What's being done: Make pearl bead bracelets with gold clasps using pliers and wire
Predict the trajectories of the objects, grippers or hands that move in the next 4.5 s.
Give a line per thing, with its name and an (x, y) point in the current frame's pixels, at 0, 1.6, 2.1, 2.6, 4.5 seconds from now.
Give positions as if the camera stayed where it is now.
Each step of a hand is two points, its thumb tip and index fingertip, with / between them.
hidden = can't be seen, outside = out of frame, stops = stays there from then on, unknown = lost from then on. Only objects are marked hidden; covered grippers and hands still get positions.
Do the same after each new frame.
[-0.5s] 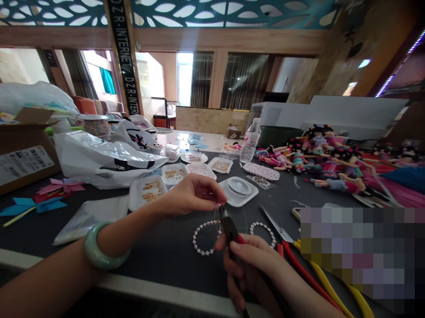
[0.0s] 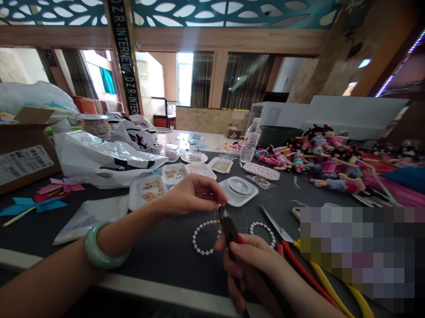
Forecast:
pearl bracelet with gold clasp: (207, 238) (200, 229) (190, 233) (192, 240) (195, 240)
red and black pliers: (234, 243) hidden (225, 235) (225, 239) hidden
left hand: (222, 211)/(224, 203) (215, 198)/(219, 198) (200, 207)/(202, 208) (200, 235)/(207, 233) (189, 216)/(190, 222)

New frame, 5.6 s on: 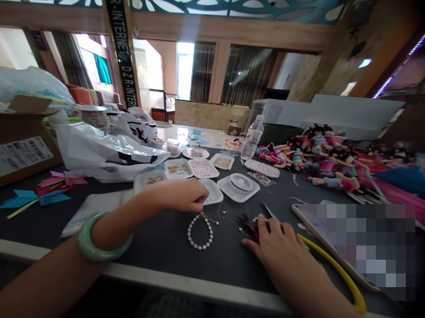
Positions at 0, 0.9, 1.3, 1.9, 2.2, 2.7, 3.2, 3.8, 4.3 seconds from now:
pearl bracelet with gold clasp: (200, 231) (199, 230) (199, 231) (201, 230) (201, 230) (201, 230) (208, 230) (210, 230) (211, 234)
red and black pliers: (255, 231) (274, 241) stops
left hand: (199, 204)/(195, 208) (194, 200)/(195, 205) (202, 201)/(205, 207) (207, 205)/(207, 212) (207, 204)/(207, 211) (210, 205)/(214, 210) (219, 201)/(225, 202) (231, 214)/(234, 201) (229, 214)/(236, 203)
right hand: (249, 237)/(257, 219) (219, 217)/(219, 211) (235, 211)/(232, 213) (236, 270)/(229, 273) (232, 271)/(223, 275) (234, 268)/(226, 278) (241, 279)/(229, 283) (247, 260)/(232, 264) (255, 231)/(243, 232)

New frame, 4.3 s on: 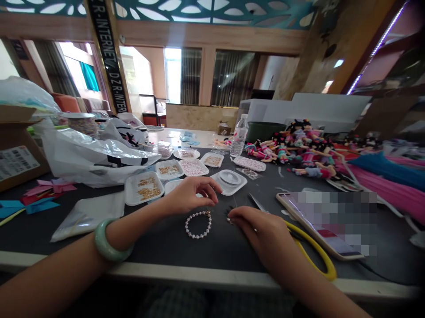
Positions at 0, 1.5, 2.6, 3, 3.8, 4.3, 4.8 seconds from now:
pearl bracelet with gold clasp: (199, 224) (200, 224) (203, 227) (203, 230) (205, 212) (212, 210) (217, 209)
left hand: (215, 205)/(221, 195) (220, 200)/(225, 186) (223, 202)/(221, 203) (213, 216)/(213, 217) (203, 205)/(208, 207) (217, 201)/(217, 196) (221, 196)/(221, 194)
right hand: (238, 218)/(228, 220) (228, 201)/(224, 206) (227, 203)/(236, 204) (236, 197)/(239, 199) (234, 207)/(233, 209) (222, 205)/(233, 205) (229, 198)/(238, 201)

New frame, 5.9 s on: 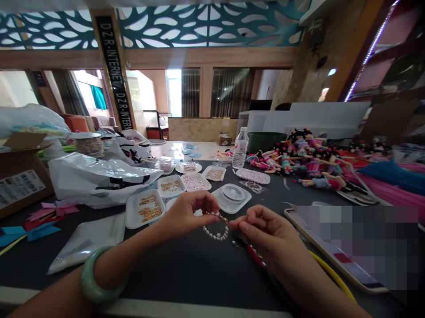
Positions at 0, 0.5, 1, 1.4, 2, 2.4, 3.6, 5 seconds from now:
pearl bracelet with gold clasp: (216, 227) (209, 221) (210, 223) (210, 223) (211, 222) (209, 220) (204, 209) (207, 208)
red and yellow scissors: (315, 261) (315, 261) (315, 261) (315, 261) (315, 261) (295, 259) (286, 257) (308, 264)
left hand: (222, 221)/(217, 213) (216, 214)/(212, 213) (215, 213)/(212, 215) (217, 214)/(212, 216) (218, 217)/(216, 205) (217, 212)/(212, 206) (212, 198)/(207, 196) (215, 200)/(205, 195)
right hand: (238, 222)/(250, 224) (235, 249)/(231, 258) (226, 261)/(227, 268) (227, 262)/(225, 267) (294, 236)/(292, 236) (295, 260)/(301, 256) (269, 265)/(270, 260) (290, 263)/(294, 254)

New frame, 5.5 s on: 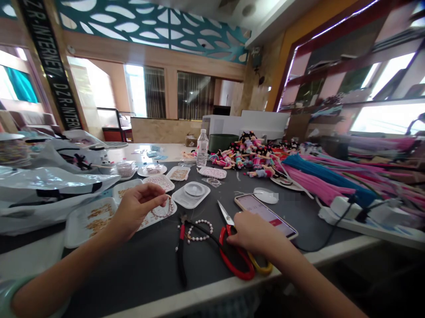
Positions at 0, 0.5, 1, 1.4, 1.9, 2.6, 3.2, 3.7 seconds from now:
pearl bracelet with gold clasp: (161, 207) (161, 207) (168, 213) (166, 214) (171, 218) (169, 224) (170, 218) (168, 217)
red and yellow scissors: (234, 232) (227, 226) (221, 217) (222, 214) (238, 212) (228, 205) (191, 214) (219, 211)
left hand: (169, 198)/(164, 194) (167, 197)/(164, 195) (172, 205)/(168, 204) (173, 205)/(169, 206) (174, 209)/(172, 212) (175, 208)/(174, 213) stops
right hand: (232, 238)/(235, 232) (224, 232)/(230, 229) (225, 223)/(228, 224) (229, 221)/(229, 219) (253, 224)/(243, 219) (240, 220)/(236, 209) (190, 253)/(195, 239) (201, 237)/(211, 230)

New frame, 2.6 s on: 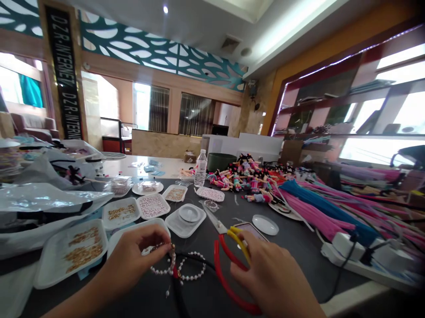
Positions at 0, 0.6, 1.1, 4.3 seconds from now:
pearl bracelet with gold clasp: (163, 261) (165, 253) (163, 252) (151, 244)
red and yellow scissors: (229, 238) (190, 252) (220, 249) hidden
left hand: (172, 241)/(170, 246) (171, 245)/(172, 249) (170, 244)/(171, 246) (153, 235)/(155, 233)
right hand: (242, 259)/(237, 244) (187, 310)/(193, 286) (199, 282)/(210, 271) unknown

